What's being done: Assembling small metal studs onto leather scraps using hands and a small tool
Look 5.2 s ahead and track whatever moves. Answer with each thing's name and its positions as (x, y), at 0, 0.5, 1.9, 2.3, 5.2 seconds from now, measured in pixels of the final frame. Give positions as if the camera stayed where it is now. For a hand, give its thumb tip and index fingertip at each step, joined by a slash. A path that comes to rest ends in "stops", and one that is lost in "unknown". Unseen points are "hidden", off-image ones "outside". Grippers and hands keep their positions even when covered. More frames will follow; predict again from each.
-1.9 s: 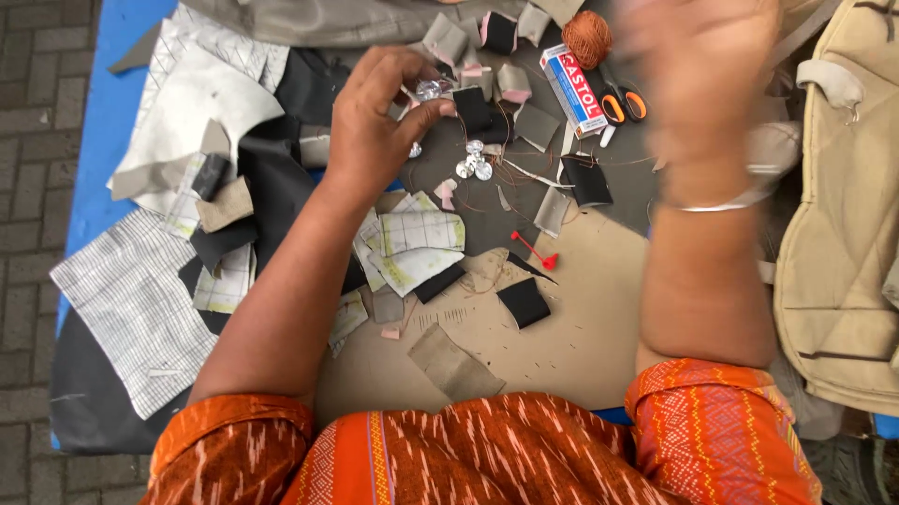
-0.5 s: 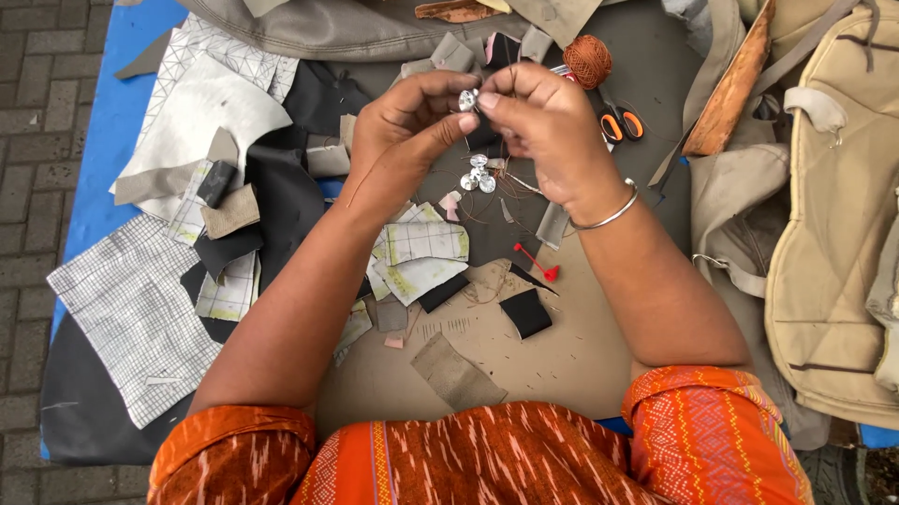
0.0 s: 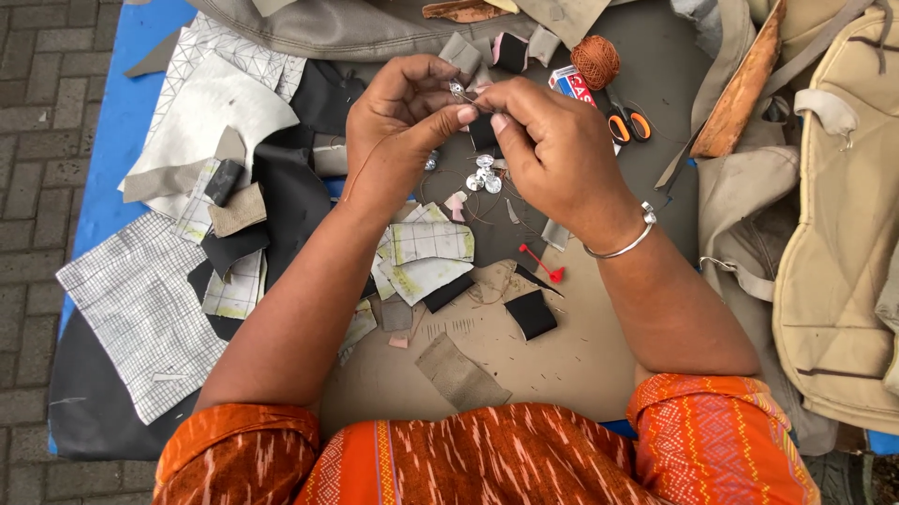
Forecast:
long sewing needle with brown thread: (471, 97) (467, 90) (470, 112) (467, 57) hidden
shiny silver button stud: (458, 91) (446, 77) (460, 99) (467, 61) hidden
left hand: (473, 114)/(450, 77) (453, 92)/(437, 59) (458, 108)/(460, 87) (471, 73)/(473, 65) (448, 174)/(454, 139)
right hand: (502, 116)/(486, 100) (506, 111)/(488, 99) (477, 115)/(492, 69) (485, 79)/(487, 31) outside

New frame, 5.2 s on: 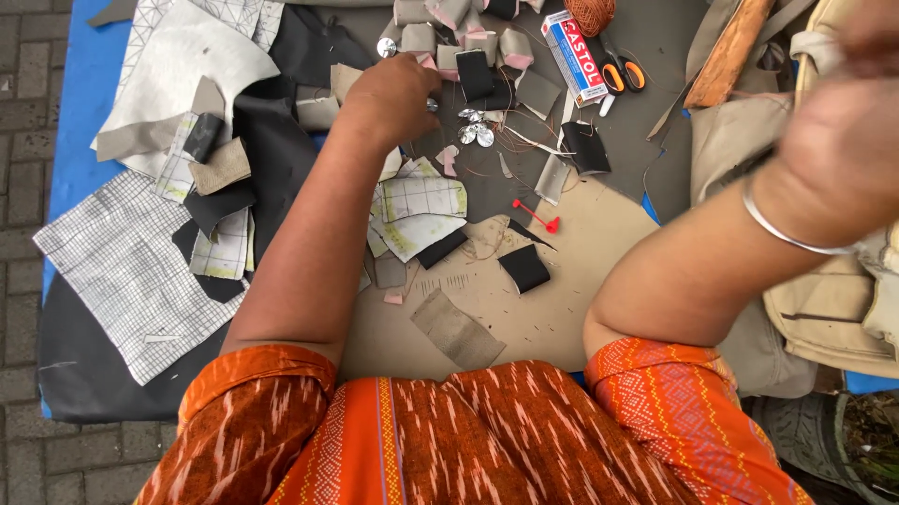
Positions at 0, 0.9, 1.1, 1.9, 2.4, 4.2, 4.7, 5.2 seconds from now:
long sewing needle with brown thread: hidden (465, 8) (462, 7) (446, 1) (447, 1) hidden hidden hidden
shiny silver button stud: (431, 105) outside outside outside outside (450, 65) (484, 99) (535, 148)
shiny silver button stud: hidden (419, 143) (419, 143) (419, 143) (419, 143) (419, 143) (419, 143) (436, 120)
left hand: (433, 126)/(438, 89) outside outside (421, 1)/outside outside (453, 81)/(461, 52) (443, 118)/(436, 98) (431, 124)/(440, 125)
right hand: outside/(888, 46) (510, 26)/(489, 18) (500, 25)/(482, 23) (471, 21)/outside (462, 27)/outside unknown

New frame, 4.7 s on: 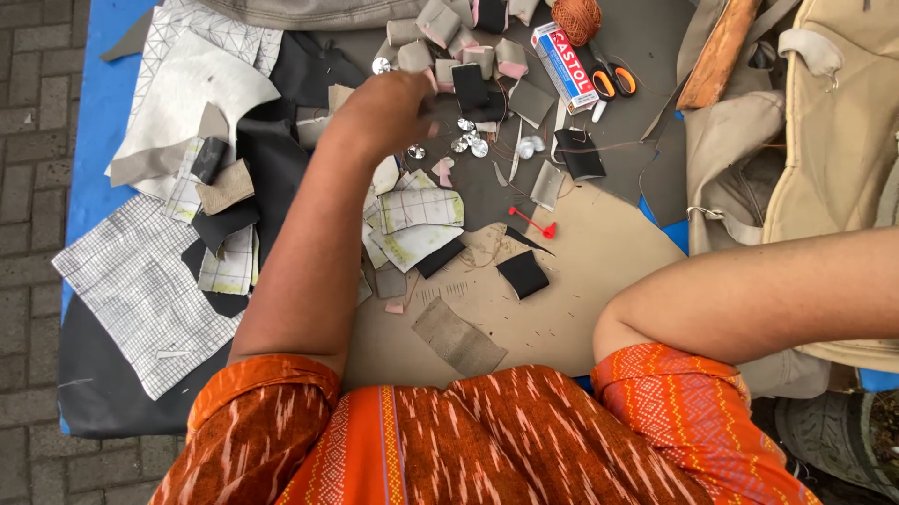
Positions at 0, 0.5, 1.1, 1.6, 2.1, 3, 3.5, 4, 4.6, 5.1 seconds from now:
long sewing needle with brown thread: hidden hidden (438, 13) (435, 32) (535, 18) outside outside hidden hidden (424, 14)
shiny silver button stud: (468, 108) (516, 158) stops
shiny silver button stud: (416, 151) (425, 133) (408, 10) (395, 3) (396, 10) (432, 22) (428, 25) outside outside outside
left hand: (433, 130)/(426, 111) (420, 137)/(431, 137) (418, 35)/outside (414, 27)/outside (413, 30)/outside (455, 49)/(420, 8) (447, 51)/(426, 1) (406, 125)/outside (452, 33)/outside outside

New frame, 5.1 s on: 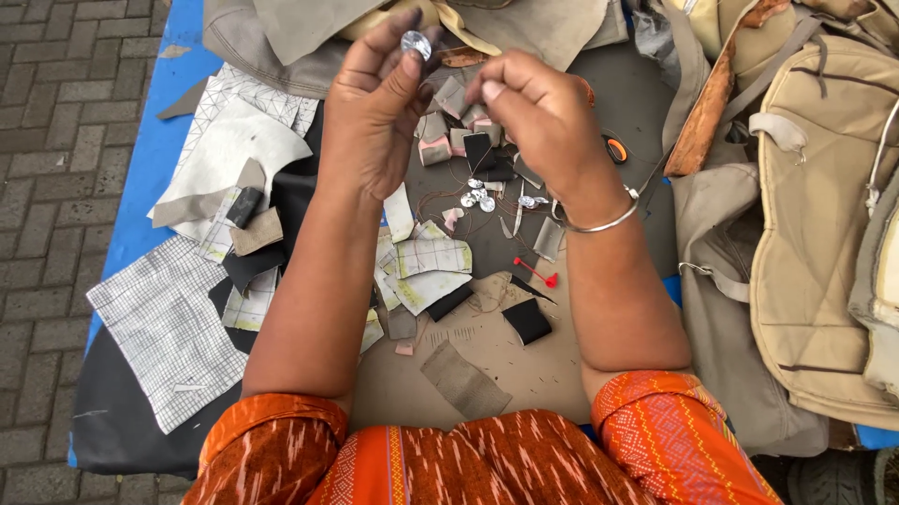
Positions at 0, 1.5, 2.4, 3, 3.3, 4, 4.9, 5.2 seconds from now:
shiny silver button stud: (416, 46) (426, 60) (433, 53) stops
left hand: (422, 59)/(411, 16) (404, 51)/(441, 51) (440, 73)/(419, 33) (428, 68)/(413, 37) (435, 70)/(432, 33) (435, 71)/(417, 31) (434, 69)/(426, 37) (432, 68)/(428, 35)
right hand: (487, 88)/(470, 96) (485, 109)/(470, 121) (492, 101)/(478, 115) (505, 101)/(494, 114) (496, 101)/(487, 118) (509, 102)/(493, 115) stops

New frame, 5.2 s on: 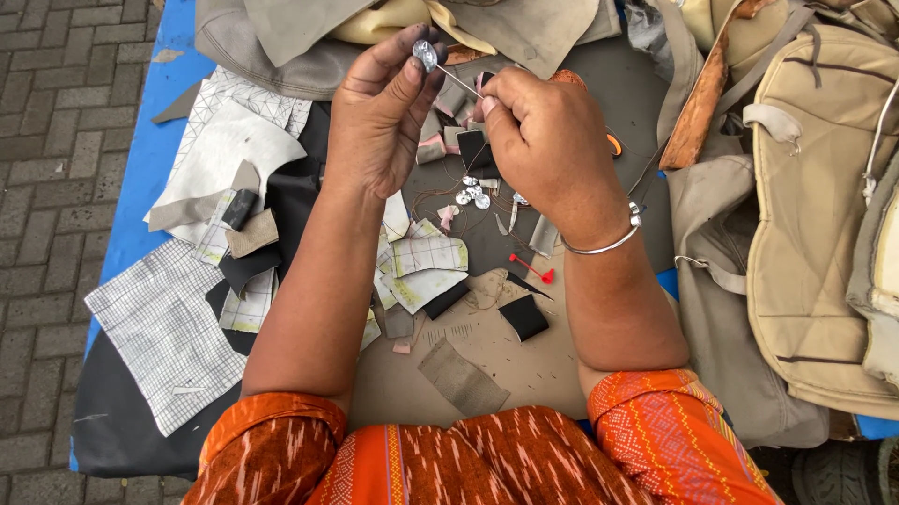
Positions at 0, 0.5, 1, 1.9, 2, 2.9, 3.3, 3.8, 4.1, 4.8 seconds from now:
long sewing needle with brown thread: (458, 81) (459, 82) (471, 73) (469, 86) (468, 85) (482, 138) (464, 170) (464, 171) (472, 163) (470, 163)
shiny silver button stud: (424, 56) (421, 58) (418, 60) (439, 66) (439, 67) hidden hidden hidden hidden hidden
left hand: (421, 66)/(416, 33) (402, 49)/(423, 43) (391, 41)/(423, 44) (427, 63)/(433, 50) (432, 68)/(430, 50) (463, 152)/(464, 139) (442, 151)/(451, 154) (457, 163)/(461, 161) (467, 178)/(467, 171) (461, 174)/(463, 173)
right hand: (492, 102)/(486, 114) (492, 100)/(503, 123) (502, 97)/(497, 107) (498, 101)/(513, 120) (496, 100)/(503, 117) (507, 135)/(495, 136) (469, 197)/(463, 199) (453, 209)/(453, 199) (452, 209)/(455, 205) (449, 211)/(454, 207)

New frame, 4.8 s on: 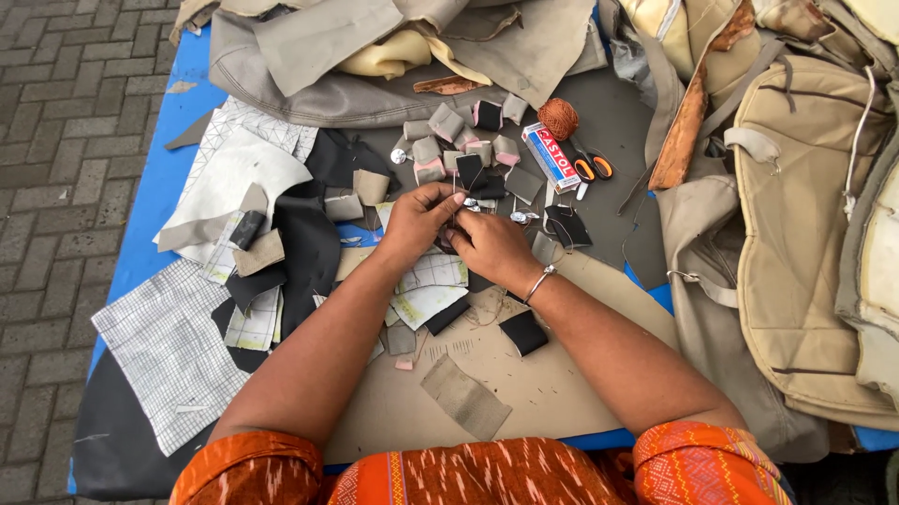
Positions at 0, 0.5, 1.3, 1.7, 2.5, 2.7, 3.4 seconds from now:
left hand: (462, 196)/(464, 195) (465, 195)/(468, 193) (466, 197)/(470, 193) (466, 197)/(470, 193) (470, 187)/(472, 185) (463, 180)/(459, 175) (448, 197)/(447, 180)
right hand: (451, 231)/(455, 227) (453, 233)/(460, 230) (453, 234)/(463, 232) (454, 233)/(464, 232) (462, 208)/(459, 210) (475, 187)/(477, 189) (478, 200)/(468, 194)

